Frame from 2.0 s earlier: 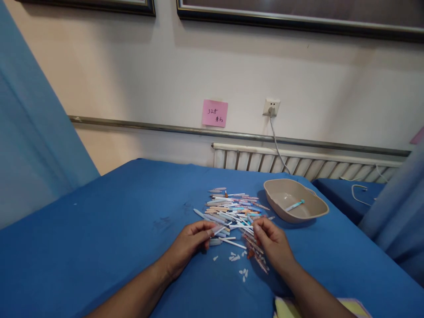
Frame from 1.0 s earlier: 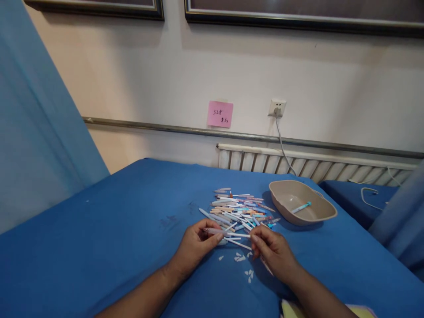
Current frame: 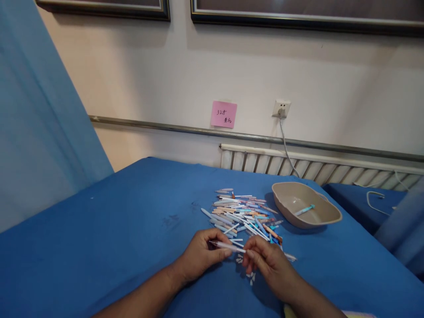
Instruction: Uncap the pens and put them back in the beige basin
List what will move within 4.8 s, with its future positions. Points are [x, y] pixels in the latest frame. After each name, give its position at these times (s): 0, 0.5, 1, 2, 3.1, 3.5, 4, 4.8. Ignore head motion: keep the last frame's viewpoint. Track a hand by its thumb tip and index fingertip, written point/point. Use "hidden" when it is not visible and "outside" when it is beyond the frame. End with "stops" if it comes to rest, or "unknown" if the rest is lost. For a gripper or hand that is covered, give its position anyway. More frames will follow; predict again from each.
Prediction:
translucent grey pen barrel: [221, 245] [222, 247] [231, 255] [221, 254] [226, 249] [228, 247] stops
white pen refill: [235, 249] [237, 249] [241, 245] [232, 233] [240, 242] stops
pink patterned pen body: hidden hidden hidden [258, 243] [261, 234] [270, 231] [264, 231] [262, 233]
left hand: [234, 254]/[230, 250] [233, 254]/[236, 257] [241, 258]/[240, 262] [232, 237]/[237, 243] [238, 253]/[235, 245] [237, 250]/[235, 245] [238, 251]/[235, 247] [238, 252]/[236, 249]
right hand: [246, 250]/[243, 258] [249, 247]/[245, 251] [271, 220]/[268, 226] [267, 262]/[266, 259] [268, 228]/[268, 234] [274, 227]/[275, 231] [271, 224]/[273, 230] [269, 225]/[271, 232]

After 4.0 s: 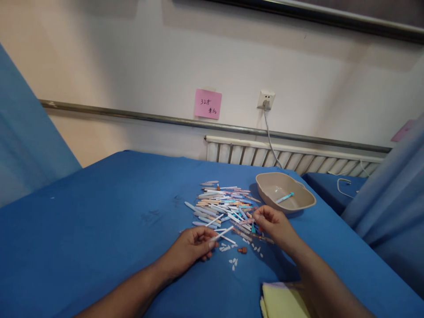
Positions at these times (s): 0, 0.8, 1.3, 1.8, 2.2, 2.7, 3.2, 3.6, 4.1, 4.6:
translucent grey pen barrel: [212, 240] [212, 241] [210, 245] [209, 246] [210, 247] [214, 247] [212, 247] [211, 249] [211, 247] [210, 245]
white pen refill: [223, 233] [225, 234] [221, 242] hidden hidden hidden hidden hidden hidden hidden
pink patterned pen body: [246, 222] [244, 224] [237, 236] [234, 240] [229, 244] [235, 243] [232, 242] [227, 248] [231, 244] [232, 242]
left hand: [220, 244]/[218, 239] [220, 244]/[219, 241] [221, 249]/[224, 246] [219, 249]/[226, 248] [219, 251]/[225, 251] [220, 249]/[224, 250] [219, 249]/[224, 248] [220, 251]/[226, 250] [219, 249]/[225, 246] [219, 248]/[224, 246]
right hand: [253, 214]/[255, 220] [251, 216]/[252, 223] [237, 236]/[236, 237] [235, 241]/[234, 245] [234, 243]/[237, 250] [235, 247]/[233, 244] [234, 247]/[233, 240] [233, 248]/[234, 244] [233, 250]/[232, 241] [233, 248]/[233, 239]

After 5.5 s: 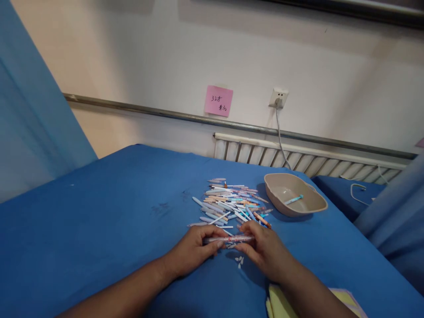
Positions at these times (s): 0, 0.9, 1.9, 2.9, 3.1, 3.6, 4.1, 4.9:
translucent grey pen barrel: [216, 239] [216, 238] [222, 229] [225, 240] [250, 225] [288, 203] [286, 200] [289, 203]
pink patterned pen body: [238, 238] [238, 236] [243, 221] [236, 238] [259, 224] [296, 201] [291, 197] [293, 200]
teal pen: [294, 200] [294, 200] [294, 200] [294, 200] [294, 200] [294, 200] [284, 192] [287, 195]
left hand: [226, 244]/[231, 242] [224, 239]/[226, 237] [222, 234]/[224, 233] [225, 246]/[227, 232] [224, 241]/[226, 225] [221, 240]/[225, 237] [222, 240]/[226, 238] [204, 211]/[206, 209]
right hand: [240, 243]/[242, 240] [240, 244]/[240, 237] [244, 220]/[244, 213] [237, 239]/[229, 236] [254, 220]/[245, 212] [300, 201]/[296, 200] [292, 197]/[288, 196] [253, 220]/[251, 222]

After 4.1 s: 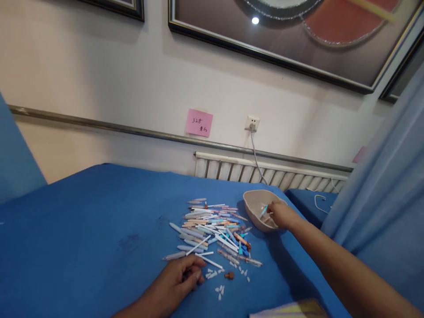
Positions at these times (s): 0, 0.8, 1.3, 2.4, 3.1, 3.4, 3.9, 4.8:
translucent grey pen barrel: [174, 256] [174, 256] [174, 256] hidden hidden hidden [196, 266] [196, 264]
white pen refill: [198, 245] [198, 245] [201, 247] [206, 274] [206, 276] [212, 263] [219, 252] [226, 247]
left hand: [204, 273]/[208, 271] [185, 241]/[188, 238] [193, 257]/[198, 247] [195, 275]/[197, 276] [194, 276]/[195, 284] [197, 272]/[203, 266] [194, 271]/[197, 268] [199, 264]/[201, 268]
right hand: [272, 215]/[268, 214] [237, 245]/[235, 247] [220, 269]/[215, 265] [223, 260]/[219, 262] [222, 263]/[217, 266] [215, 264]/[214, 259] [231, 239]/[228, 245] [237, 238]/[233, 244]

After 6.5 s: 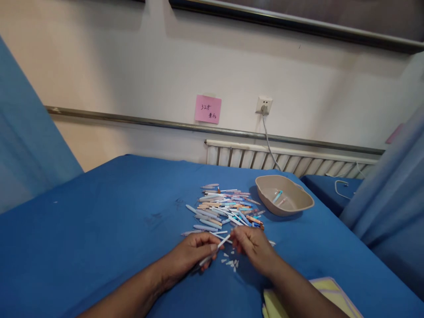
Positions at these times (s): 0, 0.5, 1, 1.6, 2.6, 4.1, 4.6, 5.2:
translucent grey pen barrel: [207, 258] [203, 248] [205, 246] [205, 247] [206, 246] [214, 241] [215, 244] [214, 249]
white pen refill: [223, 241] [216, 230] [216, 229] [216, 230] [217, 229] [224, 234] hidden hidden
pink patterned pen body: hidden [240, 234] [240, 234] [240, 234] [234, 234] [238, 225] [229, 237] [226, 242]
left hand: [221, 247]/[222, 252] [217, 232]/[214, 238] [216, 231]/[213, 240] [217, 232]/[213, 239] [218, 232]/[214, 238] [219, 240]/[217, 242] [219, 242]/[218, 248] [219, 245]/[218, 254]
right hand: [234, 229]/[232, 246] [248, 248]/[245, 247] [259, 238]/[259, 241] [261, 236]/[262, 238] [246, 239]/[244, 237] [245, 215]/[245, 222] [237, 231]/[236, 235] [236, 236]/[235, 240]

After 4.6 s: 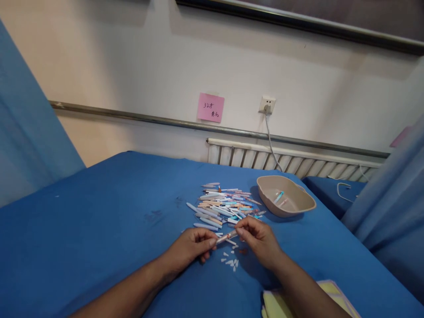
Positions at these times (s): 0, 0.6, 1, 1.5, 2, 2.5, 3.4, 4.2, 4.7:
translucent grey pen barrel: [215, 243] [213, 247] [215, 242] [213, 244] [213, 246] [212, 237] [215, 239] [215, 228] [214, 230]
left hand: [219, 240]/[218, 247] [219, 244]/[217, 253] [219, 242]/[221, 245] [217, 239]/[220, 245] [217, 238]/[219, 246] [212, 230]/[211, 240] [216, 239]/[212, 240] [213, 233]/[209, 229] [211, 226]/[205, 238]
right hand: [237, 230]/[236, 234] [236, 235]/[235, 239] [234, 229]/[237, 237] [235, 235]/[233, 231] [235, 237]/[238, 242] [238, 229]/[243, 241] [232, 240]/[235, 248] [236, 226]/[238, 233] [236, 227]/[238, 234]

